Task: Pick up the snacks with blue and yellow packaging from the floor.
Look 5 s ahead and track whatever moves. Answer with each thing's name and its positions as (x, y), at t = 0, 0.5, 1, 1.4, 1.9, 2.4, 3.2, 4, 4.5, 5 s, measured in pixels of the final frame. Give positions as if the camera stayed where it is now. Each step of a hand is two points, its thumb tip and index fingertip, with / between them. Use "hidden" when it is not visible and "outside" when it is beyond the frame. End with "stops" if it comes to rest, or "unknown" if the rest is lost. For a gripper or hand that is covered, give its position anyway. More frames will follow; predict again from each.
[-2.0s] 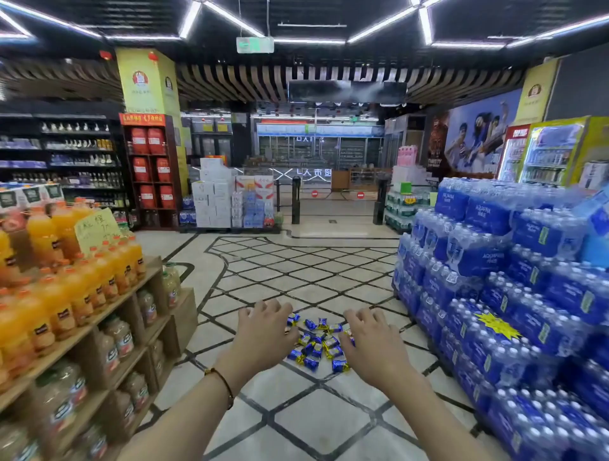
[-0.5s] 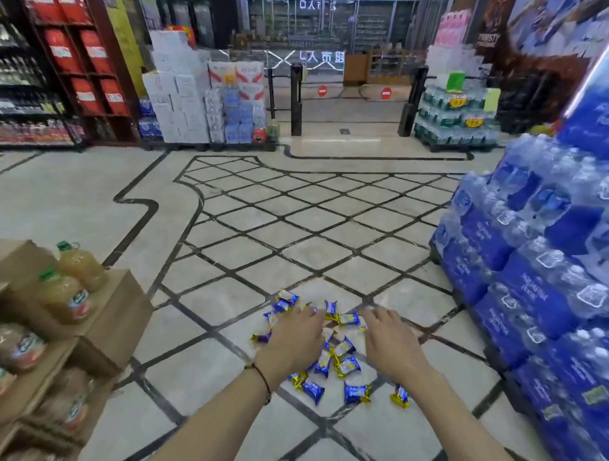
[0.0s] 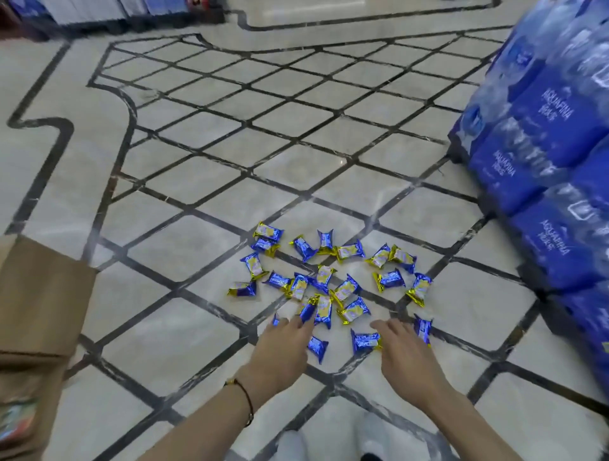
blue and yellow snack packet: (316, 347) (316, 347) (319, 354) (323, 335) (332, 200) hidden hidden hidden hidden hidden
blue and yellow snack packet: (365, 340) (365, 340) (360, 349) (363, 331) (407, 189) hidden hidden hidden hidden hidden
left hand: (297, 345)/(307, 325) (312, 356)/(319, 334) (314, 361)/(317, 344) (328, 343)/(319, 326) (349, 207)/(324, 195) unknown
right hand: (388, 355)/(371, 329) (367, 363)/(357, 339) (362, 360)/(364, 345) (357, 341)/(370, 331) (391, 195)/(420, 180) unknown

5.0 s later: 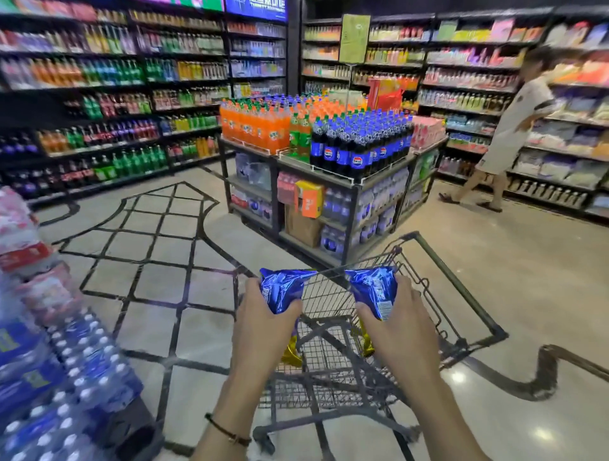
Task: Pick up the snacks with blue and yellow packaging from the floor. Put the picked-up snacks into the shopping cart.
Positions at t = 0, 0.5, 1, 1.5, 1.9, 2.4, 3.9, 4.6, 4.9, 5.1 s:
blue and yellow snack packet: (284, 292) (307, 252) (320, 271) (322, 310) (318, 320) (323, 313) hidden hidden hidden hidden
blue and yellow snack packet: (374, 293) (363, 261) (360, 271) (347, 304) (341, 319) (341, 316) hidden hidden hidden hidden
left hand: (299, 300)/(277, 289) (318, 258)/(302, 251) (329, 271)/(311, 270) (331, 308)/(313, 312) (325, 321)/(310, 321) (321, 315)/(314, 317) (236, 272)/(224, 276) unknown
right hand: (361, 301)/(395, 275) (354, 266)/(374, 256) (356, 273)/(369, 265) (342, 305)/(356, 300) (336, 323)/(348, 316) (341, 319)/(349, 312) (254, 258)/(244, 245) unknown

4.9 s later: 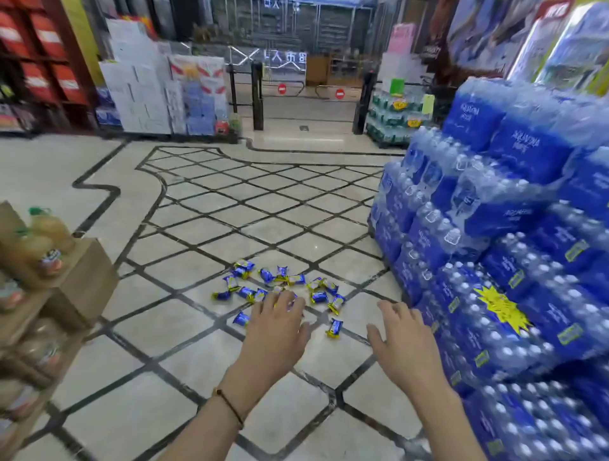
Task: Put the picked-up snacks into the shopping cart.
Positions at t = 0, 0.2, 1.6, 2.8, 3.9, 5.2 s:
blue and yellow snack packet: (242, 319) (242, 319) (242, 319) (247, 326) (241, 213) (268, 78)
blue and yellow snack packet: hidden hidden (260, 246) (271, 308) (265, 208) (302, 80)
left hand: (303, 324)/(296, 314) (285, 296)/(280, 283) (242, 251)/(244, 249) (241, 328)/(245, 320) (246, 215)/(238, 211) (275, 84)/(263, 73)
right hand: (369, 323)/(379, 310) (339, 288)/(345, 277) (266, 246)/(269, 245) (265, 310)/(273, 300) (261, 213)/(266, 203) (298, 91)/(311, 73)

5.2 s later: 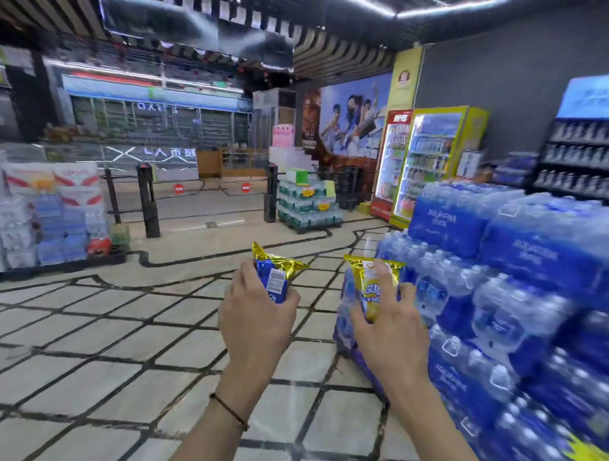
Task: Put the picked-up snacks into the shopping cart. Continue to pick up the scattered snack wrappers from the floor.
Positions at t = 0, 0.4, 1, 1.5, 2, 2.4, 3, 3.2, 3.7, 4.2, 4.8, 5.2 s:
blue and yellow snack packet: (274, 277) (463, 352) hidden hidden hidden hidden hidden hidden hidden hidden hidden hidden
blue and yellow snack packet: (373, 282) outside hidden hidden hidden hidden hidden hidden hidden hidden hidden hidden
left hand: (291, 285)/(255, 264) (496, 371)/(441, 334) unknown
right hand: (356, 299)/(379, 260) outside unknown

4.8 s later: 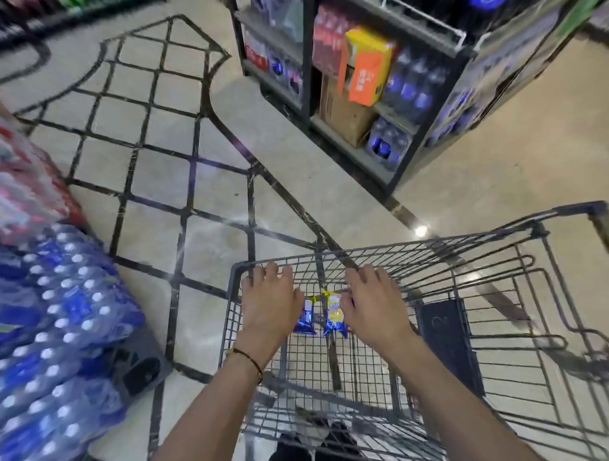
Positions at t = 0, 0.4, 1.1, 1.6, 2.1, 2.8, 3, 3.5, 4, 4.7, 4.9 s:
left hand: (295, 288)/(285, 273) (275, 257)/(252, 238) outside unknown
right hand: (348, 295)/(352, 280) (342, 260)/(349, 236) outside unknown

